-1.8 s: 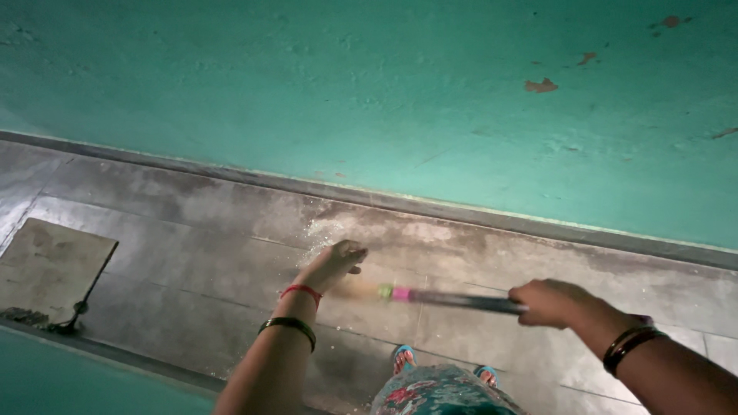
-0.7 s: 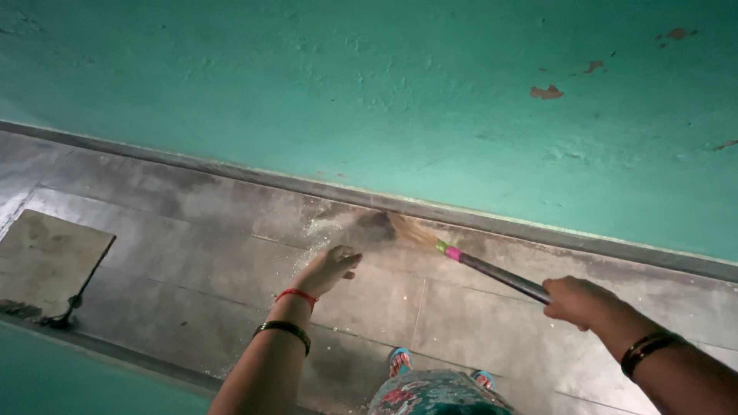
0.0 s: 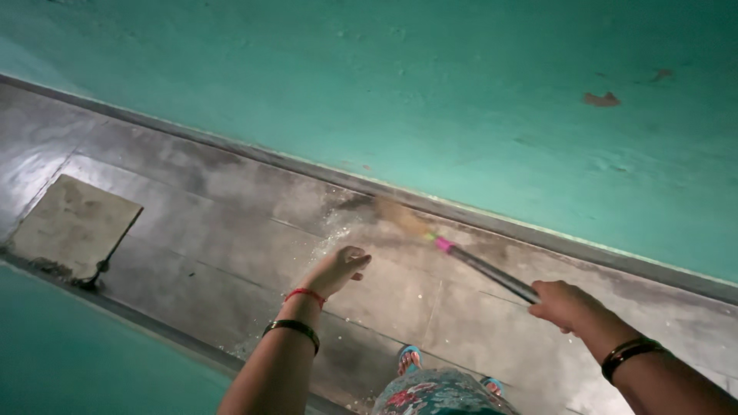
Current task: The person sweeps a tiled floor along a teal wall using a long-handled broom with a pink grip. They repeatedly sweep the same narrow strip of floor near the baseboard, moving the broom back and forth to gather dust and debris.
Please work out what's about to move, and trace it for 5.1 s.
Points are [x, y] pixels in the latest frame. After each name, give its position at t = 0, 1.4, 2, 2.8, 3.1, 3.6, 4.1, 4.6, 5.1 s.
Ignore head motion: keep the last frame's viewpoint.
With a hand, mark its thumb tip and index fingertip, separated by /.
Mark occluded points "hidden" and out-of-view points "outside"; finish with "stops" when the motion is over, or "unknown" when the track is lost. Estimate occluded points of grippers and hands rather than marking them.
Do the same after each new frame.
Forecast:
grass broom with pink grip: [480, 265] [423, 248] [437, 264] [415, 255] [416, 279] [406, 258] [385, 294] [375, 295] [395, 308]
left hand: [369, 259]/[366, 259] [346, 268]/[345, 259] [355, 272]/[352, 273] [350, 271]/[343, 267] [355, 269]/[348, 266] [356, 273]/[350, 271] [342, 283]/[337, 281] [333, 288]/[330, 288] [334, 288]/[331, 286]
right hand: [534, 311]/[537, 297] [491, 247]/[483, 246] [500, 254]/[493, 255] [469, 237]/[466, 237] [449, 232]/[460, 233] [448, 226]/[465, 231] [400, 248]/[405, 251] [404, 263]/[407, 265] [456, 293]/[452, 282]

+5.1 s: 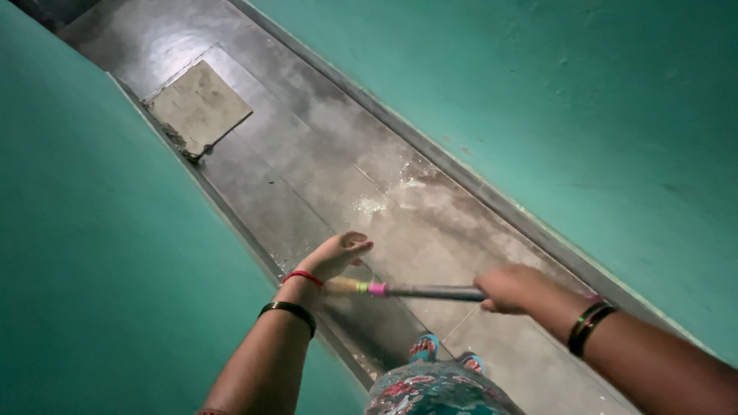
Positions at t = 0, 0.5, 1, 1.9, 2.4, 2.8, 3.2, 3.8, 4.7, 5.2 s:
grass broom with pink grip: [417, 292] [404, 297] [448, 263] [465, 261] [477, 270] [419, 252] [386, 266] [410, 252] [423, 274] [490, 275]
left hand: [371, 245]/[366, 241] [379, 248]/[373, 242] [386, 249]/[381, 243] [395, 239]/[391, 233] [382, 238]/[380, 233] [372, 205]/[369, 203] [323, 165]/[324, 166] [361, 176]/[363, 176] [385, 183]/[387, 185] [389, 187]/[391, 186]
right hand: [484, 310]/[485, 297] [465, 328]/[463, 317] [491, 302]/[496, 290] [517, 308]/[525, 293] [537, 299]/[539, 277] [483, 285]/[485, 269] [435, 271]/[440, 283] [464, 288]/[474, 277] [456, 331]/[468, 324] [506, 340]/[520, 332]

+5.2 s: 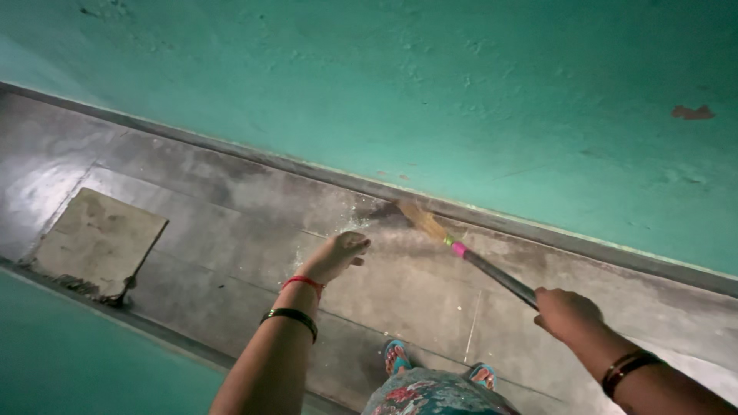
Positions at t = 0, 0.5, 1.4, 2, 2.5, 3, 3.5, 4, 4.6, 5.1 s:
grass broom with pink grip: [491, 271] [447, 269] [458, 262] [438, 253] [414, 248] [399, 244] [404, 241] [384, 280] [413, 298] [384, 278]
left hand: [368, 243]/[368, 240] [361, 244]/[362, 244] [376, 255]/[373, 252] [351, 261]/[348, 257] [339, 254]/[339, 252] [325, 260]/[326, 258] [318, 257]/[320, 254] [324, 265]/[328, 263] [326, 238]/[332, 236] [319, 238]/[322, 236]
right hand: [537, 321]/[543, 308] [530, 302]/[519, 291] [505, 298]/[504, 291] [482, 288]/[480, 277] [455, 283]/[453, 271] [435, 269]/[434, 269] [450, 276]/[453, 261] [446, 299]/[437, 289] [475, 328]/[469, 317] [456, 293]/[456, 275]

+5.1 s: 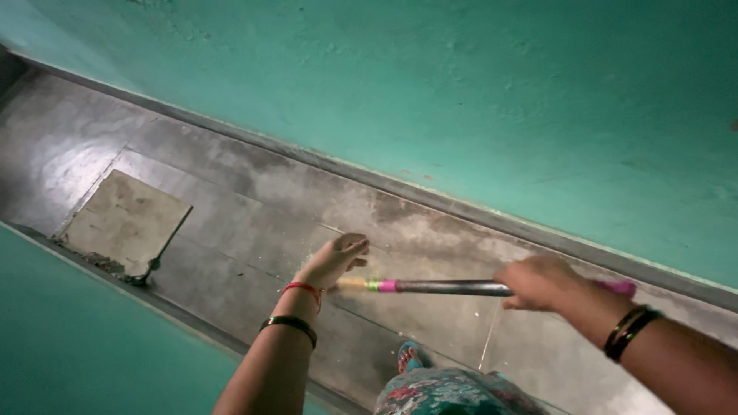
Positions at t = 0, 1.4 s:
grass broom with pink grip: [431, 287] [432, 269]
left hand: [367, 242]/[367, 239] [365, 257]/[362, 253]
right hand: [510, 309]/[509, 290] [501, 276]/[497, 263]

